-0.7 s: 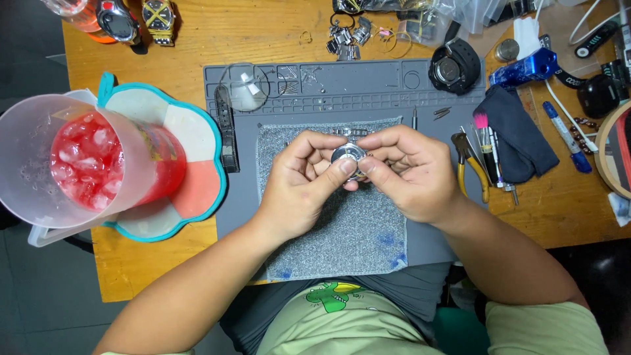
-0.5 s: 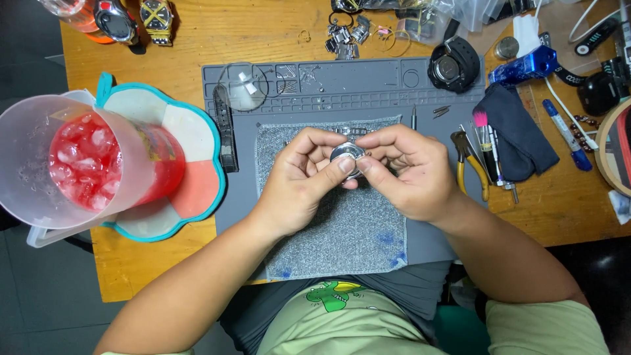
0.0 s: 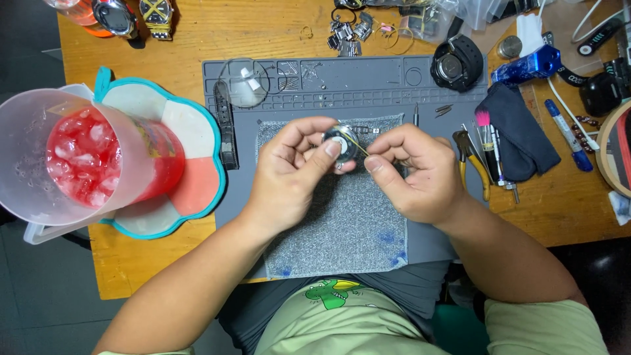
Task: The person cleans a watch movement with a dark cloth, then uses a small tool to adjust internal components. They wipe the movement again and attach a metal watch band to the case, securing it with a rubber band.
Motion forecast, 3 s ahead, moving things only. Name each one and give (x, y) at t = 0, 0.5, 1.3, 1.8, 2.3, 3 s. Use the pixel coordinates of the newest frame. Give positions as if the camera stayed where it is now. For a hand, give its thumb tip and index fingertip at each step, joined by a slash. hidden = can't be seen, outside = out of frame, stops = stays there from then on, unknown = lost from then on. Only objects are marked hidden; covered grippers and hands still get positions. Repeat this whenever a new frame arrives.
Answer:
round silver watch case: (340, 145) (346, 149) (304, 110) (336, 139) (317, 121) (302, 109)
thin yellow rubber band strand: (353, 142) (346, 167) (316, 139) (338, 155) (319, 142) (309, 127)
left hand: (336, 146)/(337, 122) (338, 149)/(340, 124) (294, 121)/(290, 96) (327, 139)/(328, 122) (305, 121)/(308, 105) (291, 112)/(288, 93)
right hand: (368, 159)/(368, 149) (346, 192)/(338, 192) (357, 204)/(376, 211) (358, 189)/(353, 194) (363, 202)/(369, 219) (381, 174)/(393, 192)

